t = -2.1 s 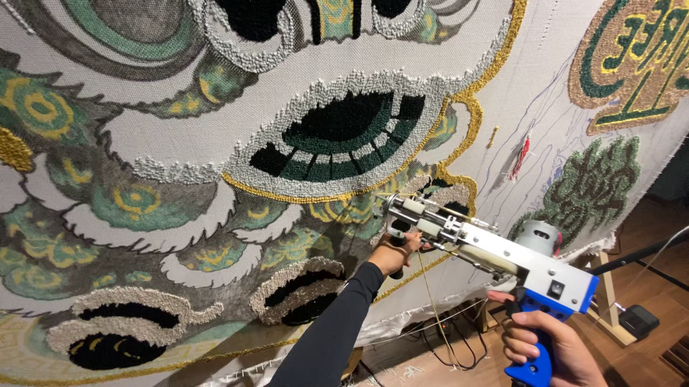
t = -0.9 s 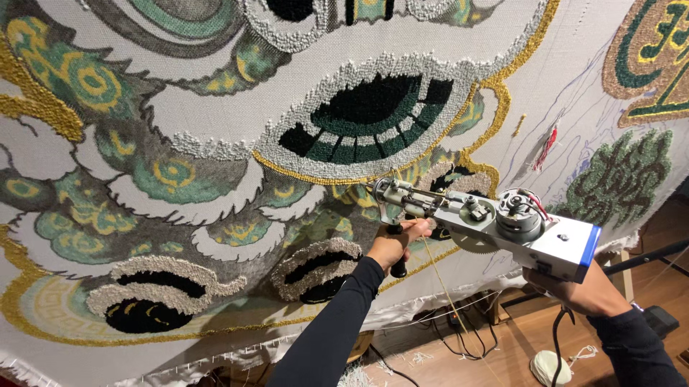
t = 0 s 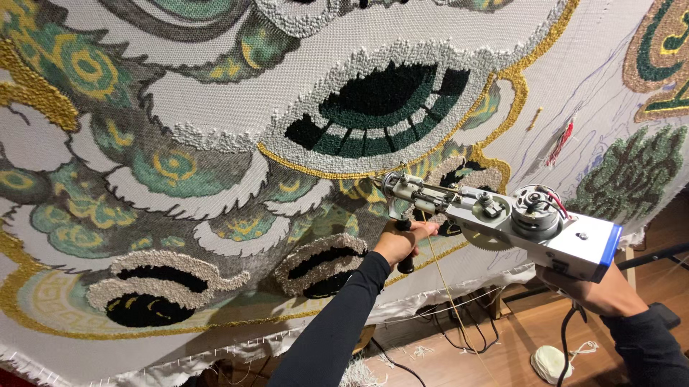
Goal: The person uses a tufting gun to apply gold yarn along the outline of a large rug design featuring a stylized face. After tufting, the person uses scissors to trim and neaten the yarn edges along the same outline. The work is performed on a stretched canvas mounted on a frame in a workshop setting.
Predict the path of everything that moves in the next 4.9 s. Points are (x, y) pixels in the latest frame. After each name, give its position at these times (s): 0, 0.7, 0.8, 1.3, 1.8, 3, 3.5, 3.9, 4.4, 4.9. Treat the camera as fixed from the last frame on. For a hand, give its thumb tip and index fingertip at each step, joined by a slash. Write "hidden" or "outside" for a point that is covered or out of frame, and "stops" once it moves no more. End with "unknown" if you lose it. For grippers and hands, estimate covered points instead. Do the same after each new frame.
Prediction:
blue and silver tufting gun: (506, 220) (487, 213) (478, 208) (469, 203) (459, 205) (452, 204) (444, 203) stops
left hand: (431, 227)/(436, 228) (420, 215)/(421, 214) (414, 209)/(415, 210) (374, 215)/(362, 217) (361, 208)/(347, 206) (355, 208)/(342, 206) (348, 208)/(337, 206) (346, 208)/(335, 205) (344, 213)/(332, 207) (338, 212)/(327, 207)
right hand: (539, 276)/(547, 254) (521, 258)/(520, 234) (516, 256)/(510, 234) (516, 234)/(507, 194) (514, 236)/(503, 189) (508, 228)/(498, 180) (501, 226)/(491, 181) (498, 231)/(488, 181) (500, 235)/(487, 185) (496, 238)/(486, 188)

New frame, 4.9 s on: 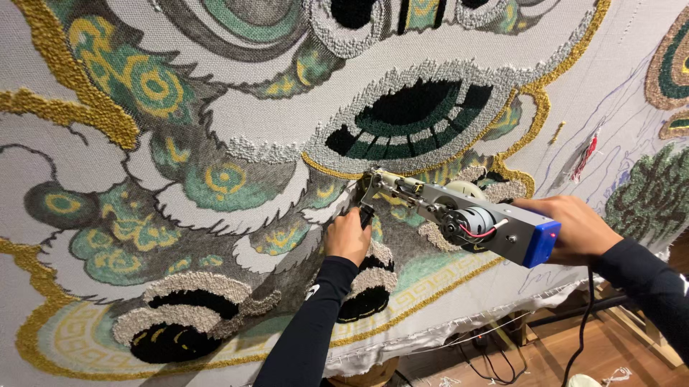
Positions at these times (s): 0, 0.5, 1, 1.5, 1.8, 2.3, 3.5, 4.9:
blue and silver tufting gun: (474, 220) (471, 220) (471, 221) (470, 221) (469, 221) (463, 222) (454, 229) (487, 237)
left hand: (369, 226)/(358, 222) (365, 227)/(354, 221) (364, 228)/(351, 218) (362, 228)/(349, 221) (359, 229)/(347, 221) (354, 229)/(342, 223) (342, 229)/(329, 216) (409, 241)/(411, 233)
right hand: (526, 247)/(513, 200) (520, 251)/(507, 203) (519, 252)/(505, 204) (519, 253)/(505, 206) (512, 254)/(502, 208) (501, 254)/(494, 216) (492, 264)/(485, 227) (528, 280)/(526, 253)

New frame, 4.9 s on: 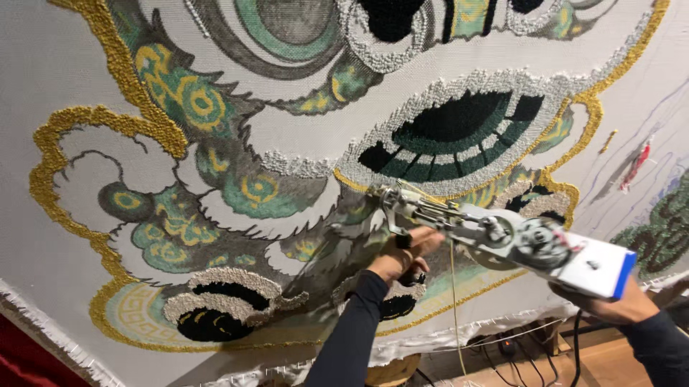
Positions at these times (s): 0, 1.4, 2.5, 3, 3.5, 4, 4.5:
blue and silver tufting gun: (515, 243) (620, 277) (630, 292) (609, 300) (607, 301) (610, 301) (602, 293)
left hand: (433, 243)/(436, 235) (521, 275)/(521, 276) (393, 202)/(369, 205) (401, 206)/(376, 213) (418, 210)/(392, 218) (506, 290)/(473, 259) (478, 291)/(485, 266)
right hand: (557, 289)/(557, 262) (649, 336)/(646, 342) (651, 371)/(608, 329) (625, 377)/(584, 335) (620, 377)/(582, 336) (630, 379)/(584, 336) (639, 361)/(600, 337)

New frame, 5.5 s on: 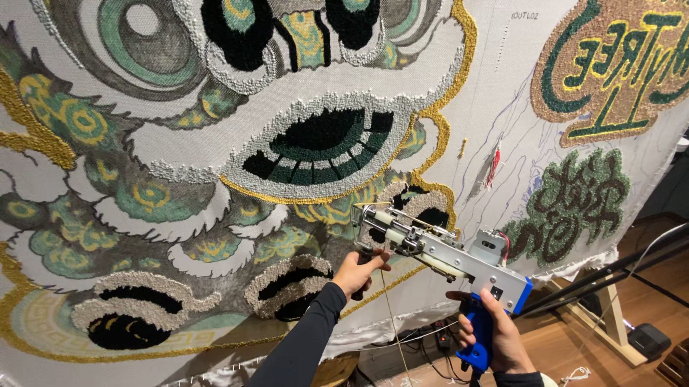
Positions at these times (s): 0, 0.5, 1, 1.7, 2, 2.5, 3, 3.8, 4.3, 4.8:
blue and silver tufting gun: (463, 263) (452, 260) (448, 261) (442, 260) (434, 257) (430, 253) (419, 248) (418, 246) (409, 243) (381, 239)
left hand: (384, 256)/(384, 256) (373, 259)/(374, 263) (367, 262)/(366, 262) (362, 261)/(362, 264) (357, 263)/(356, 268) (353, 254)/(352, 259) (348, 251)/(346, 253) (345, 258)/(343, 262) (340, 251)/(335, 257) (312, 225)/(298, 220)
right hand: (486, 293)/(451, 295) (474, 289)/(440, 296) (468, 290)/(436, 299) (461, 287)/(425, 298) (453, 282)/(416, 293) (448, 277)/(409, 289) (438, 272)/(402, 284) (436, 267)/(400, 281) (420, 264)/(386, 276) (361, 253)/(346, 261)

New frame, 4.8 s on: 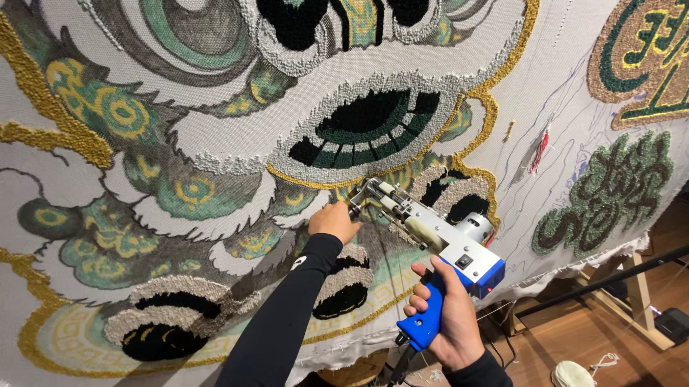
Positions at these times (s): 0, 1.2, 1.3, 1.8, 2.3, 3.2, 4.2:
blue and silver tufting gun: (447, 242) (446, 239) (447, 239) (449, 238) (452, 237) (459, 233) (467, 232)
left hand: (359, 225)/(343, 220) (357, 216)/(349, 214) (358, 215)/(349, 213) (362, 215)/(353, 212) (364, 216)/(355, 214) (371, 212)/(363, 210) (378, 209)/(369, 206)
right hand: (436, 260)/(415, 268) (442, 255)/(425, 271) (443, 256)/(426, 272) (446, 257)/(428, 271) (450, 261)/(430, 273) (458, 258)/(439, 270) (464, 257)/(443, 268)

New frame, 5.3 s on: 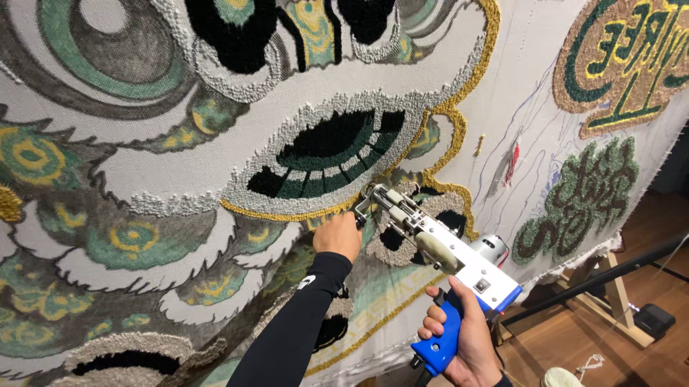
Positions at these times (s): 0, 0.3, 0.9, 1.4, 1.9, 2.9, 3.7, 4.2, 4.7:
blue and silver tufting gun: (453, 249) (454, 248) (460, 247) (460, 245) (464, 241) (474, 237) (481, 231) (482, 227) (487, 225)
left hand: (360, 231)/(349, 227) (360, 229)/(350, 227) (364, 226)/(354, 224) (367, 225)/(356, 221) (372, 224)/(360, 221) (378, 217)/(368, 215) (384, 211)/(373, 207) (384, 208)/(374, 204) (386, 206)/(377, 203)
right hand: (454, 280)/(431, 292) (454, 278)/(435, 294) (458, 278)/(438, 292) (458, 278)/(442, 292) (463, 274)/(446, 288) (474, 268)/(456, 284) (481, 262)/(458, 274) (482, 259)/(460, 271) (485, 256)/(465, 268)

